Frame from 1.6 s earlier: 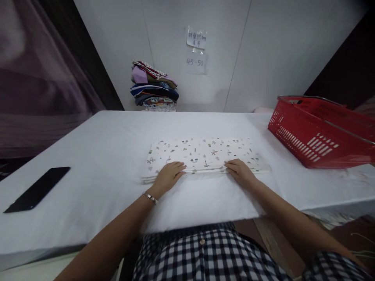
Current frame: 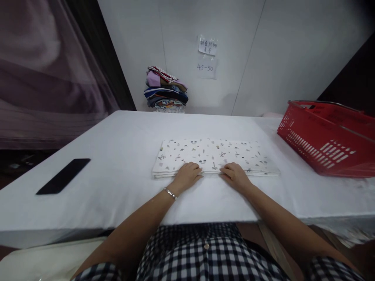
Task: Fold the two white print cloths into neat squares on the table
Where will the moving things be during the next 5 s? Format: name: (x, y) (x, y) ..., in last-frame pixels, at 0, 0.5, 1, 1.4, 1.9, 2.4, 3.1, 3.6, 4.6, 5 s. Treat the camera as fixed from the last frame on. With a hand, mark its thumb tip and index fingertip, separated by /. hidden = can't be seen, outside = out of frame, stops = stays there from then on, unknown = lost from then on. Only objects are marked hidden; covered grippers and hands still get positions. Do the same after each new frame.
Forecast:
white printed cloth: (213, 157) (213, 158) (213, 157) (219, 158) (222, 160) (222, 160) (221, 160) (219, 160) (209, 159) (203, 156)
left hand: (202, 176)/(201, 173) (199, 170)/(200, 172) (193, 170)/(197, 172) (191, 174)/(195, 170) (178, 176)/(181, 171) (159, 177)/(150, 168) (160, 178)/(156, 167) (157, 178)/(155, 166) (151, 170)/(147, 161) (155, 168)/(150, 158)
right hand: (222, 175)/(219, 172) (223, 170)/(218, 170) (222, 173)/(218, 172) (216, 175)/(212, 170) (212, 176)/(207, 169) (190, 177)/(185, 169) (166, 177)/(161, 169) (161, 175)/(160, 171) (166, 181)/(162, 171) (254, 175)/(252, 167)

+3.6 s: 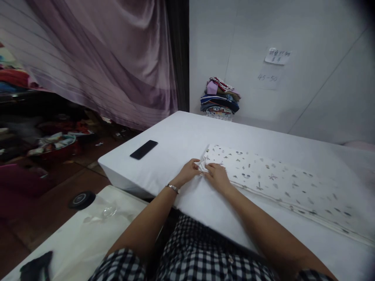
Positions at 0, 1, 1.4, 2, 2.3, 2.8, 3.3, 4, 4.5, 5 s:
white printed cloth: (272, 180) (258, 174) (252, 169) (249, 171) (249, 170) (248, 170) (254, 173) (251, 174) stops
left hand: (200, 173)/(201, 163) (197, 164)/(195, 156) (201, 164)/(199, 154) (201, 164)/(199, 156) (201, 164)/(199, 156) (200, 164)/(199, 156) (200, 164)/(199, 156) (203, 163)/(200, 158) (220, 174)/(220, 172) (227, 179)/(229, 177)
right hand: (205, 172)/(204, 168) (208, 179)/(206, 169) (321, 220)/(318, 208) (361, 220)/(366, 227) (356, 226)/(361, 229) (350, 225)/(359, 227) unknown

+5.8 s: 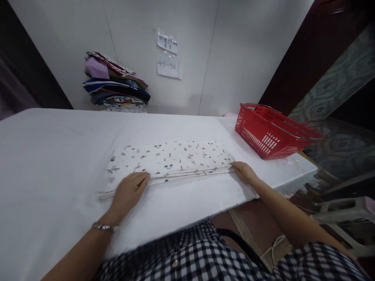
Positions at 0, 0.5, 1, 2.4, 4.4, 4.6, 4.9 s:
white printed cloth: (174, 162) (174, 162) (175, 162) (175, 162) (183, 166) (187, 163) (187, 163)
left hand: (147, 179)/(150, 177) (147, 179)/(149, 178) (149, 182)/(151, 179) (163, 182)/(165, 182) (147, 190)/(149, 186) (139, 190)/(142, 183) (136, 191)/(140, 188)
right hand: (234, 168)/(229, 165) (235, 169)/(230, 164) (234, 169)/(231, 168) (241, 163)/(239, 167) unknown

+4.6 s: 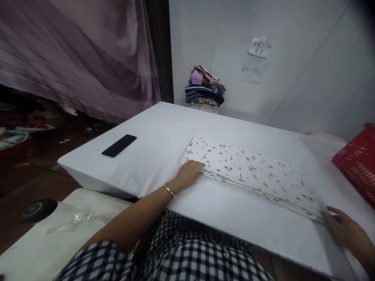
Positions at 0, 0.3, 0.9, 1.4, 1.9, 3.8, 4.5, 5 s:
white printed cloth: (247, 171) (248, 171) (247, 169) (247, 169) (247, 169) (251, 167) (213, 156) (211, 158)
left hand: (203, 173)/(205, 169) (201, 173)/(202, 172) (214, 187)/(218, 171) (206, 166)/(203, 155) (208, 149)/(203, 141) (212, 143)/(207, 138) (189, 136)/(201, 145) (197, 147)/(193, 145)
right hand: (322, 211)/(323, 202) (323, 211)/(325, 205) (260, 199)/(259, 183) (252, 189)/(251, 176) (271, 167)/(274, 162) (312, 160)/(305, 163) (185, 158)/(185, 150) (227, 166)/(224, 160)

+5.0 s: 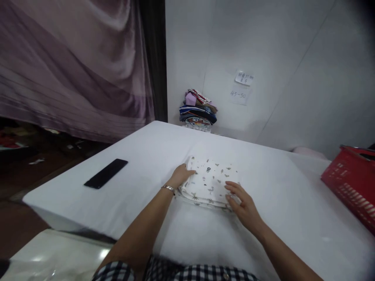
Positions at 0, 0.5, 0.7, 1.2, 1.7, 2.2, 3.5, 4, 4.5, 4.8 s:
white printed cloth: (210, 183) (211, 185) (212, 184) (229, 181) (228, 180) (229, 180) (228, 177) stops
left hand: (195, 172)/(190, 169) (190, 172)/(184, 172) (193, 171)/(186, 175) (210, 175)/(201, 173) (219, 181)/(215, 170) (209, 173)/(206, 165) (216, 184)/(216, 185) (225, 190)/(225, 191) (224, 192)/(225, 194) (225, 188)/(225, 190)
right hand: (229, 197)/(224, 189) (245, 187)/(246, 182) (239, 182)/(243, 178) (254, 179)/(257, 174) (240, 179)/(241, 170) (257, 179)/(256, 175) (244, 192)/(241, 195) (243, 192)/(239, 192) (239, 198)/(235, 192) (243, 195)/(237, 188)

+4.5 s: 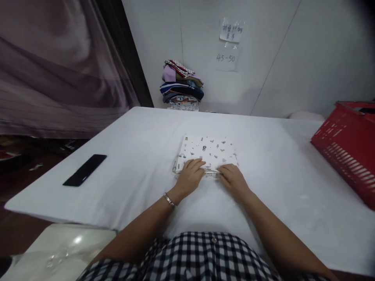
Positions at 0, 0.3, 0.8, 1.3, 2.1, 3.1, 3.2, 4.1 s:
left hand: (202, 172)/(205, 173) (203, 169)/(205, 170) (212, 173)/(214, 170) (231, 172)/(231, 172) (233, 173)/(234, 175) (182, 173)/(184, 171) (181, 171)/(184, 170) (188, 168)/(190, 169)
right hand: (219, 175)/(216, 170) (222, 173)/(217, 167) (235, 171)/(232, 168) (240, 173)/(235, 169) (237, 175)/(235, 173) (235, 175)/(231, 173) (234, 176)/(231, 174) (229, 177)/(227, 171)

